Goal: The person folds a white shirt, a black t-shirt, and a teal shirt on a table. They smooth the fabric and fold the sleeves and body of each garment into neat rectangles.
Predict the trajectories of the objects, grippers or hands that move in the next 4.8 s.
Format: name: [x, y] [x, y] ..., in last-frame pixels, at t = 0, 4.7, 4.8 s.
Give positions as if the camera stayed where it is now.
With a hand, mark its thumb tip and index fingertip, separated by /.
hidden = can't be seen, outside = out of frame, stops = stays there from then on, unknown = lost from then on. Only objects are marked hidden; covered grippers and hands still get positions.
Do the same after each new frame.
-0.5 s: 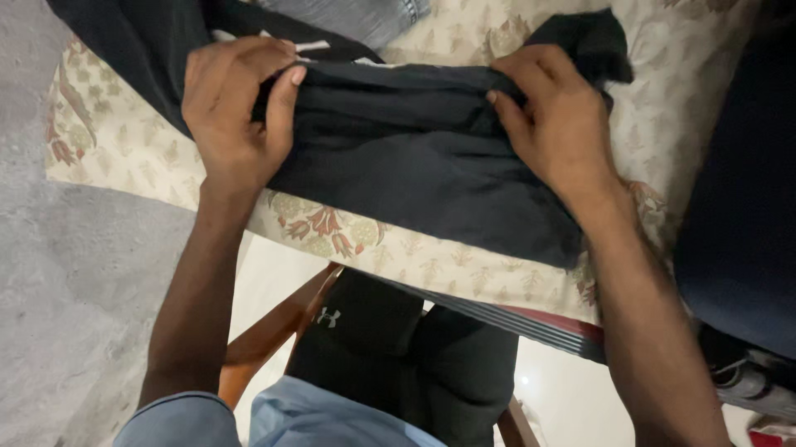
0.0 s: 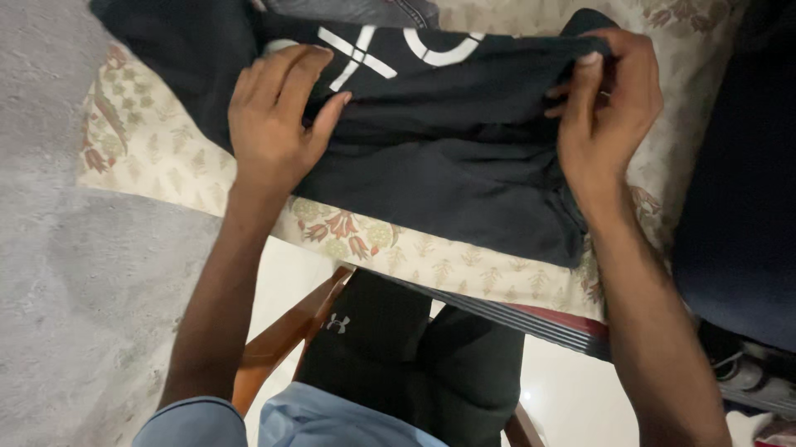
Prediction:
black t-shirt with white print: [404, 118] outside outside
right hand: [589, 52]/[582, 47] outside outside

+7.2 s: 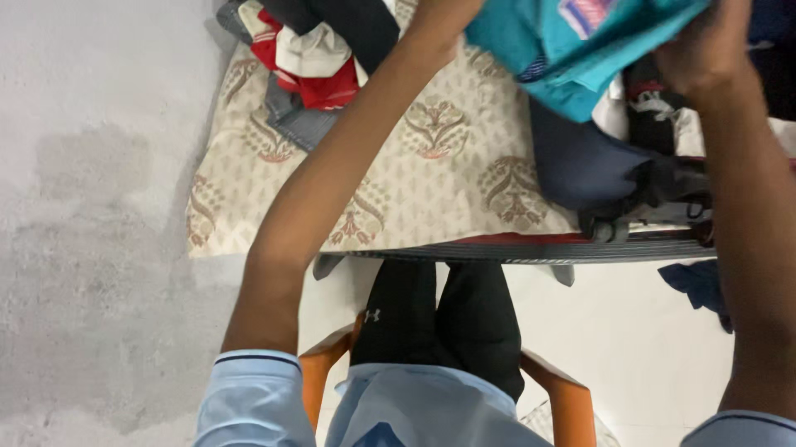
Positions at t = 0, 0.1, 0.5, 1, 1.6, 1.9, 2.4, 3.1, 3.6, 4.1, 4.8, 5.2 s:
teal button-up shirt: [572, 43] [520, 66] [401, 154] [369, 161] [368, 146] [358, 149] [357, 146] [358, 151] [350, 146] stops
right hand: outside/[657, 1] outside/[592, 28] [446, 132]/[439, 141] [453, 125]/[412, 158] [414, 123]/[413, 120] [403, 121]/[415, 128] [409, 114]/[415, 102] [378, 169]/[376, 158] [380, 157]/[380, 157] [383, 162]/[384, 162] stops

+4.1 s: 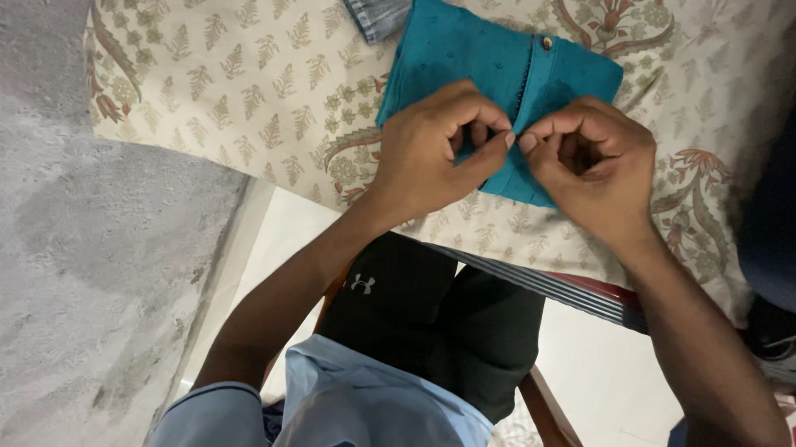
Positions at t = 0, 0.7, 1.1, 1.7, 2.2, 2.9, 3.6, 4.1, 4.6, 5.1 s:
teal button-up shirt: [505, 99] [506, 96] [506, 101] [511, 102] [514, 117] [500, 113] [509, 114] [516, 112] [518, 113] [509, 106]
left hand: [508, 139]/[502, 131] [518, 144]/[513, 137] [516, 143]/[512, 137] [519, 147]/[518, 142] [522, 194]/[520, 185] [519, 171]/[508, 135] [515, 155]/[513, 145] [515, 159]/[516, 150] [516, 163]/[516, 156] [520, 162]/[521, 140]
right hand: [530, 137]/[535, 142] [536, 135]/[538, 138] [531, 143]/[533, 133] [535, 144]/[555, 124] [580, 104]/[599, 67] [562, 149]/[583, 144] [551, 144]/[578, 131] [535, 152]/[547, 157] [528, 156]/[550, 155] [536, 150]/[557, 148]

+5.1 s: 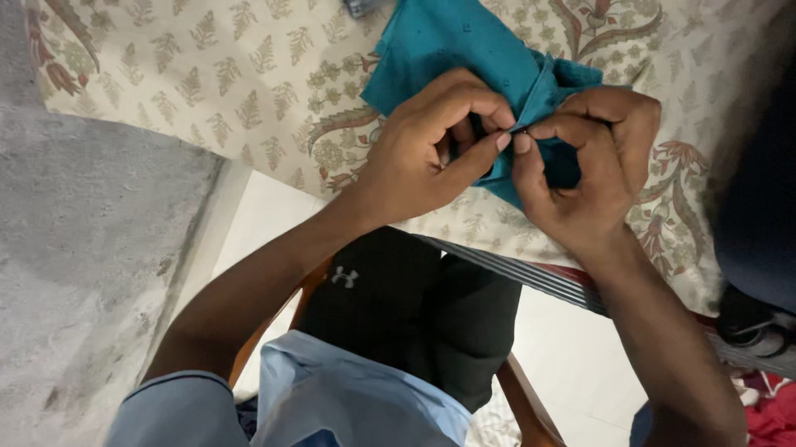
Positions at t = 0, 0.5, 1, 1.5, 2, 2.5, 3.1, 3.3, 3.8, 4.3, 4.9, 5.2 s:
teal button-up shirt: [495, 84] [497, 82] [506, 80] [508, 63] [516, 34] [531, 20] [543, 48] [565, 52] [545, 68] [552, 66] [544, 77] [545, 77]
left hand: [505, 144]/[507, 120] [514, 150]/[513, 133] [500, 128]/[502, 114] [476, 105]/[478, 87] [475, 107]/[475, 87] [490, 119]/[481, 85] [480, 119]/[462, 85] [474, 134]/[453, 76] [474, 117]/[463, 86] [465, 119]/[470, 107] [478, 131]/[474, 104] [471, 122]/[473, 101]
right hand: [521, 132]/[543, 130] [526, 132]/[547, 133] [481, 201]/[526, 121] [521, 140]/[570, 56] [593, 71]/[606, 34] [612, 26]/[602, 38] [706, 7]/[638, 7] outside [735, 1]/outside [503, 118]/[514, 100] [492, 126]/[509, 107] [489, 135]/[501, 114]

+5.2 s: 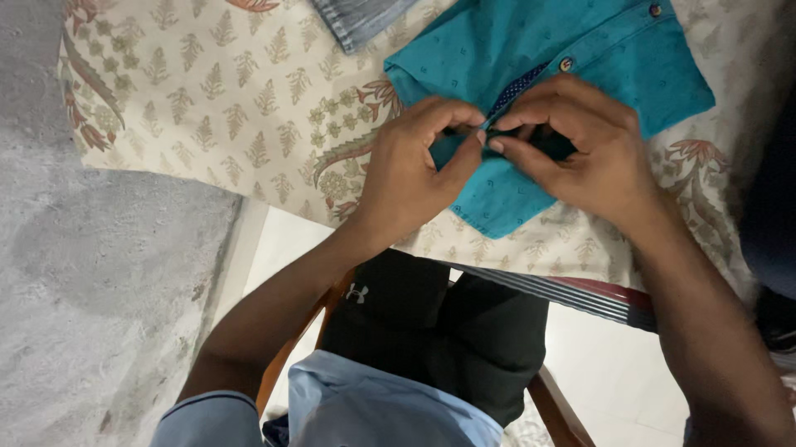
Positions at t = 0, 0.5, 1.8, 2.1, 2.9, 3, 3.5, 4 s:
teal button-up shirt: [547, 87] [544, 87] [545, 89] [548, 90] [531, 92] [532, 88] [533, 89] [542, 93]
left hand: [479, 134]/[479, 115] [482, 147]/[484, 133] [481, 156]/[484, 140] [485, 152]/[484, 137] [449, 120]/[448, 116] [440, 116]/[438, 107] [446, 119]/[449, 104] [492, 152]/[479, 121]
right hand: [498, 145]/[507, 124] [495, 148]/[512, 129] [505, 151]/[508, 142] [507, 145]/[510, 142] [567, 75]/[570, 69] [563, 81]/[569, 79] [572, 78]/[577, 76] [531, 122]/[532, 122]

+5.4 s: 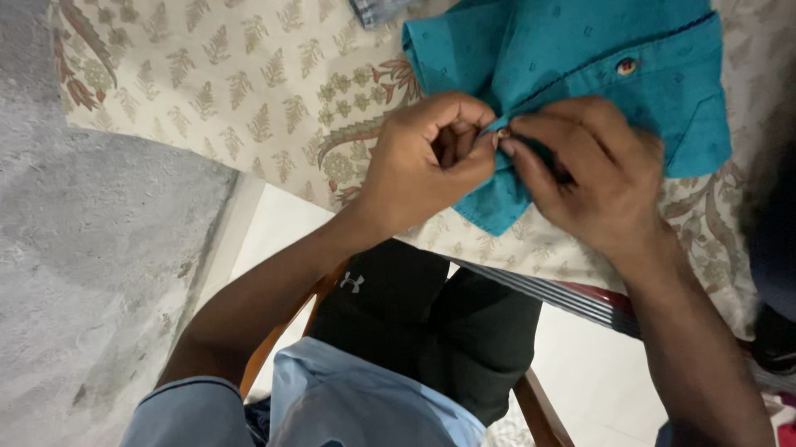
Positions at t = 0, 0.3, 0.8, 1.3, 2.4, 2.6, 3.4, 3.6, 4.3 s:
teal button-up shirt: [560, 89] [563, 87] [567, 87] [570, 85] [564, 80] [558, 76] [572, 46] [566, 48] [511, 84]
left hand: [496, 147]/[494, 135] [495, 143]/[487, 127] [501, 146]/[494, 124] [497, 140]/[497, 112] [497, 143]/[503, 116] [501, 139]/[503, 115] [512, 119]/[500, 113] [507, 122]/[500, 114] [490, 122]/[470, 110]
right hand: [505, 141]/[521, 125] [506, 144]/[518, 133] [516, 143]/[516, 132] [517, 137]/[521, 123] [503, 140]/[523, 123] [501, 140]/[525, 123] [516, 118]/[527, 95] [516, 118]/[534, 91] [539, 109]/[556, 87]

